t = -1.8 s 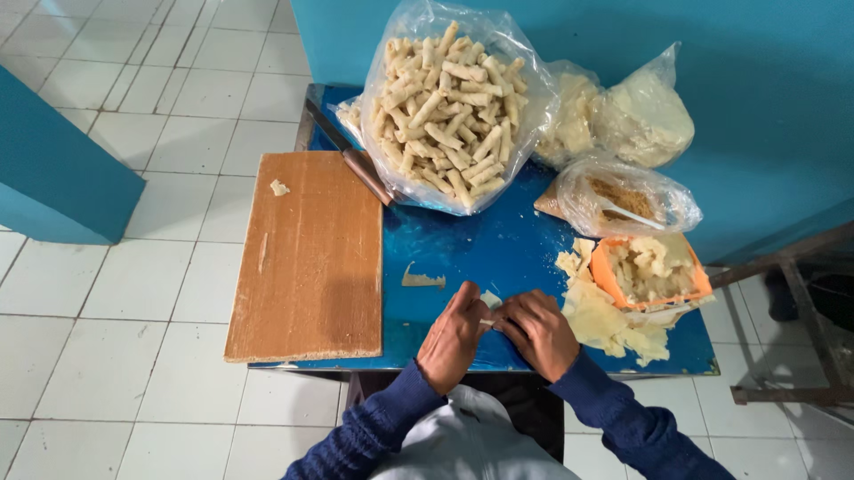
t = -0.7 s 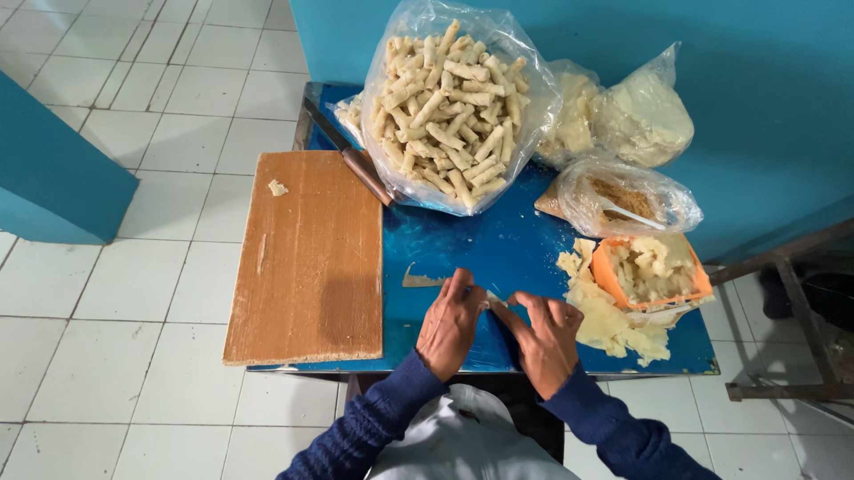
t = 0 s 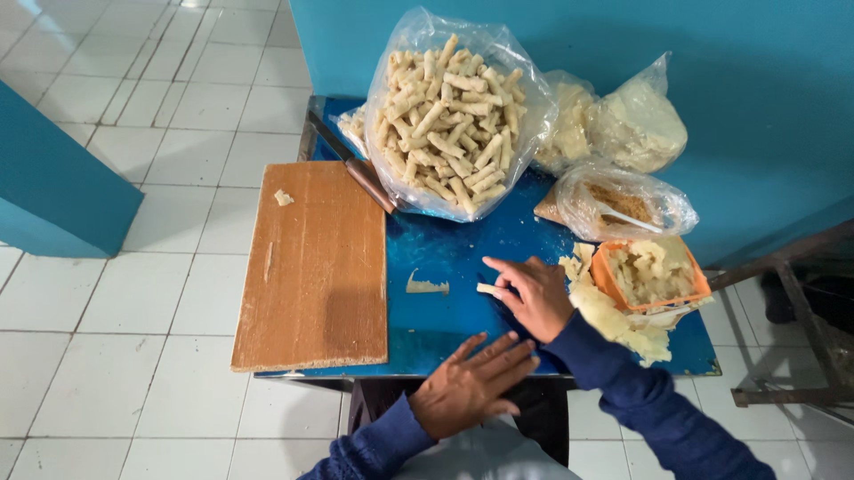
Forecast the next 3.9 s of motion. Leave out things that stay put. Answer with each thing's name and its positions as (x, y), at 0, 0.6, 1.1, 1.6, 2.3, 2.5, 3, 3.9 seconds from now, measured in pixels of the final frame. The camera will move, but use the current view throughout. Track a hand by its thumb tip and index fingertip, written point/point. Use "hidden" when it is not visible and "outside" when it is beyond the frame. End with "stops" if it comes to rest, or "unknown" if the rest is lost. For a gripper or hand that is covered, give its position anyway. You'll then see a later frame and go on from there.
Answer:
left hand: (517, 418)/(533, 360) (514, 336)/(508, 281) (450, 318)/(462, 295) (476, 322)/(470, 297) (479, 326)/(473, 303) (475, 324)/(471, 300) stops
right hand: (495, 290)/(482, 259) (525, 64)/(516, 42) (677, 181)/(651, 167) (585, 119)/(595, 87) (643, 127)/(641, 144) (603, 142)/(583, 120) (572, 129)/(560, 105) (608, 121)/(601, 117)

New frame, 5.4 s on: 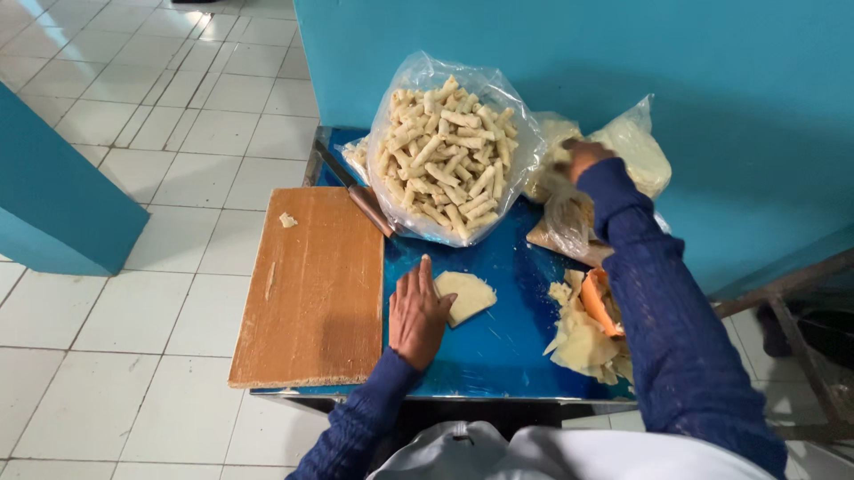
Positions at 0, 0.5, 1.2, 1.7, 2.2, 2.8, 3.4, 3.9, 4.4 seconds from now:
stack of pale yellow pastry wrappers: (463, 296) (470, 310) (456, 301) (462, 320) (465, 337) (467, 342) (452, 343) (453, 342) (458, 351)
thin pastry wrapper: hidden hidden hidden hidden hidden (472, 333) (503, 306) (494, 286) (496, 286)
left hand: (454, 297)/(425, 255) (465, 313)/(454, 293) (440, 315)/(461, 296) (438, 326)/(462, 314) (470, 338)/(463, 334) (458, 339)/(461, 340) (433, 337)/(451, 329) (437, 333)/(442, 335) (468, 343)/(454, 338)
right hand: (541, 167)/(553, 135) (578, 167)/(568, 148) (474, 331)/(469, 298) (479, 327)/(480, 319) (484, 335)/(481, 339) (485, 335)/(484, 335) (534, 296)/(528, 296) (498, 310)/(491, 301) (489, 329)/(487, 331)

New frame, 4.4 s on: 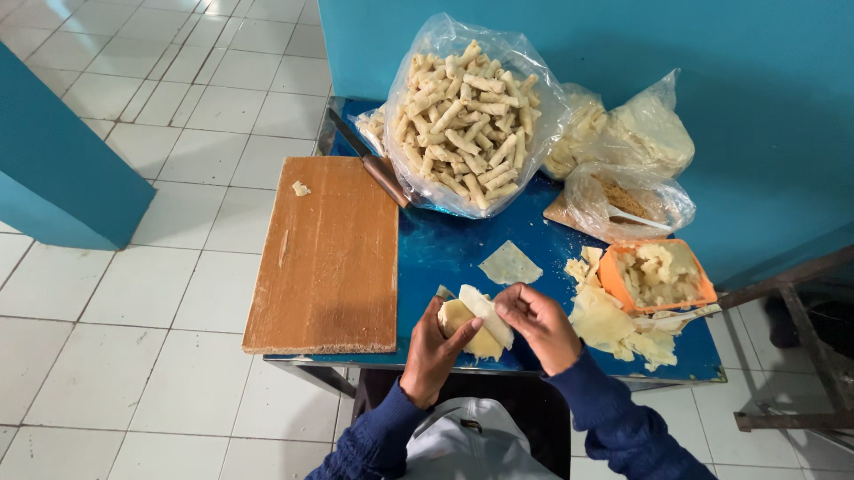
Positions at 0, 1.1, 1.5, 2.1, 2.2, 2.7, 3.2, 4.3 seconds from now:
stack of pale yellow pastry wrappers: (468, 328) (469, 329) (484, 339) (496, 360) (491, 356) (487, 361) (471, 343) (450, 326)
thin pastry wrapper: (486, 313) (480, 312) (480, 319) (505, 340) (512, 334) (515, 331) (506, 241) (505, 258)
left hand: (479, 321)/(464, 316) (474, 314)/(477, 303) (473, 318)/(490, 308) (487, 344)/(508, 328) (481, 345)/(502, 320) (478, 354)/(495, 321) (466, 330)/(474, 316) (433, 314)/(449, 301)
right hand: (499, 308)/(497, 310) (500, 336)/(497, 316) (510, 341)/(494, 317) (527, 314)/(519, 315) (534, 299)/(526, 301) (531, 304)/(506, 306) (522, 238)/(511, 221) (518, 265)/(512, 260)

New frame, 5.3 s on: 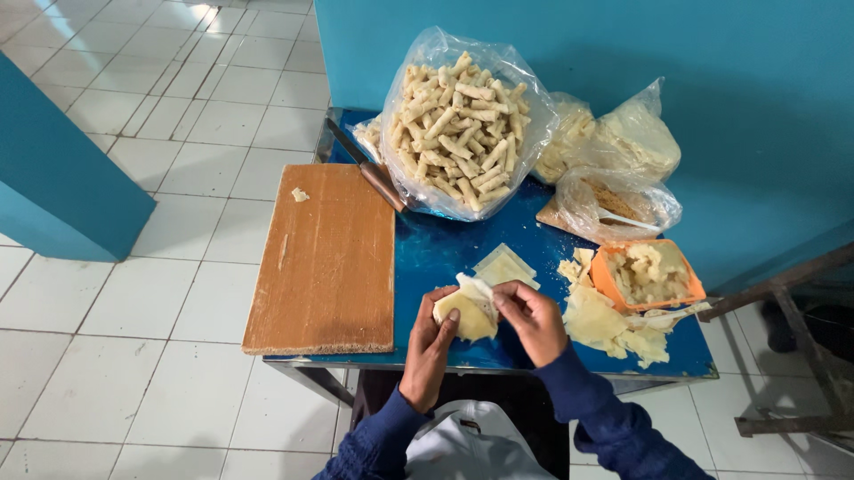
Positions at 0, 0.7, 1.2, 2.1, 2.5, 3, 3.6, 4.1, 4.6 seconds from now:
stack of pale yellow pastry wrappers: (466, 312) (455, 320) (449, 315) (469, 308) (472, 322) (475, 325) (475, 329) (467, 334) (454, 322)
thin pastry wrapper: (478, 291) (522, 279) (505, 277) (507, 281) (507, 281) (507, 281) (507, 281) (507, 281) hidden
thin pastry wrapper: hidden hidden hidden hidden (480, 315) (482, 321) (489, 329) (495, 323) (502, 285)
left hand: (455, 309)/(459, 290) (443, 313)/(446, 303) (438, 311)/(439, 298) (442, 305)/(465, 292) (482, 321)/(472, 300) (474, 319)/(475, 306) (485, 335)/(474, 306) (471, 325)/(463, 307) (439, 310)/(450, 294)
right hand: (495, 296)/(490, 294) (544, 274)/(538, 270) (522, 302)/(500, 286) (485, 319)/(485, 310) (493, 321)/(488, 323) (497, 333)/(493, 328) (507, 325)/(491, 320) (506, 311)/(502, 310) (524, 293)/(515, 284)

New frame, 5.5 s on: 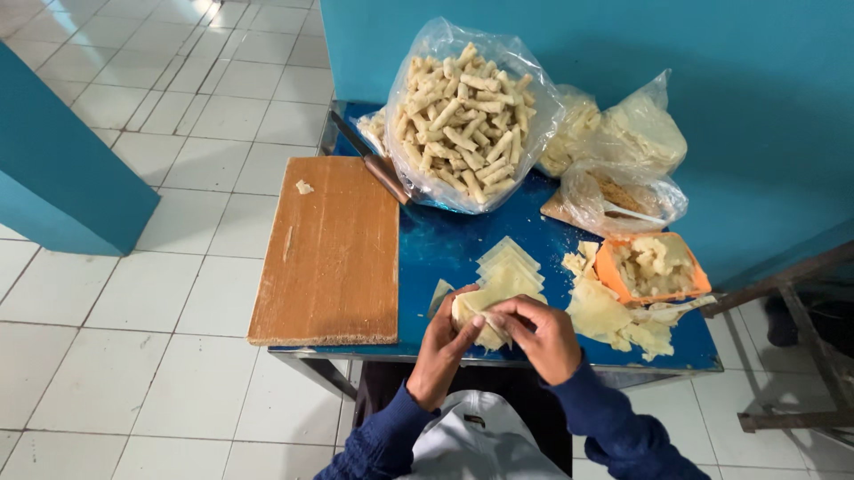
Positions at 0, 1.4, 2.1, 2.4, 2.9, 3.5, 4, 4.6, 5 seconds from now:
stack of pale yellow pastry wrappers: (480, 317) (473, 313) (470, 324) (467, 325) (456, 316) (479, 306) (474, 316) (450, 311) (474, 309)
thin pastry wrapper: (484, 309) (512, 282) (512, 282) hidden hidden hidden hidden hidden hidden
thin pastry wrapper: hidden hidden (495, 308) (526, 288) (512, 297) (512, 279) hidden hidden hidden
left hand: (480, 318)/(479, 291) (436, 310)/(462, 305) (468, 315)/(476, 304) (452, 318)/(466, 309) (426, 319)/(443, 302) (456, 301)/(473, 296) (468, 311)/(470, 300) (423, 311)/(441, 299) (447, 314)/(462, 298)
right hand: (497, 318)/(495, 313) (498, 329)/(500, 309) (516, 300)/(510, 302) (559, 272)/(555, 269) (513, 324)/(508, 316) (488, 313)/(490, 303) (528, 290)/(524, 290) (519, 331)/(511, 319) (501, 336)/(502, 315)

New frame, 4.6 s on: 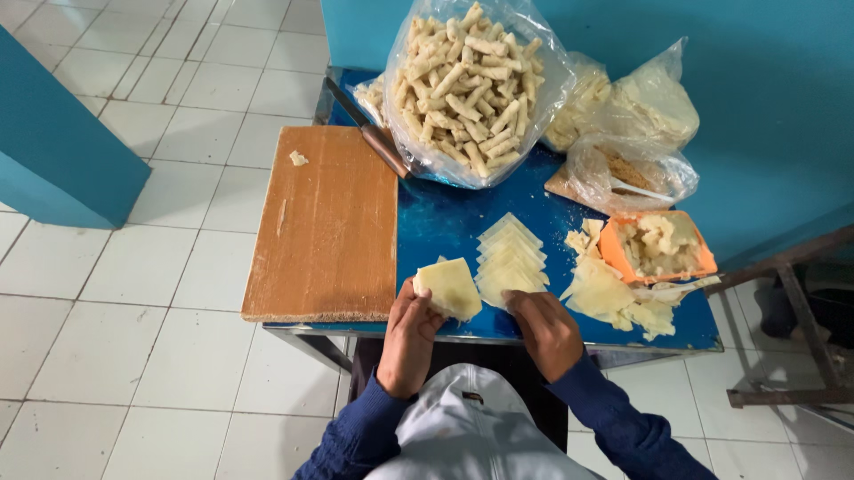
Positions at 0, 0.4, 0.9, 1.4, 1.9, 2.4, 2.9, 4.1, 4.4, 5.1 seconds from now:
stack of pale yellow pastry wrappers: (448, 288) (473, 286) (477, 285) (472, 304) (449, 302) (477, 301) (463, 305) (352, 259) stops
thin pastry wrapper: hidden hidden (482, 282) (525, 285) (509, 289) (513, 278) hidden hidden hidden hidden
thin pastry wrapper: hidden hidden hidden hidden hidden hidden (515, 294) (504, 306) stops
left hand: (422, 288)/(439, 276) (446, 292)/(461, 275) (475, 292)/(476, 280) (457, 296)/(464, 290) (435, 295)/(441, 294) (472, 291)/(466, 295) (448, 290)/(455, 293) (498, 351)/(506, 314) stops
right hand: (518, 309)/(510, 297) (500, 314)/(502, 293) (488, 303)/(493, 291) (558, 272)/(549, 271) (518, 320)/(508, 309) (485, 318)/(496, 300) (539, 281)/(537, 274) (602, 304)/(584, 288) (691, 281)/(685, 251) (666, 283)/(667, 262)

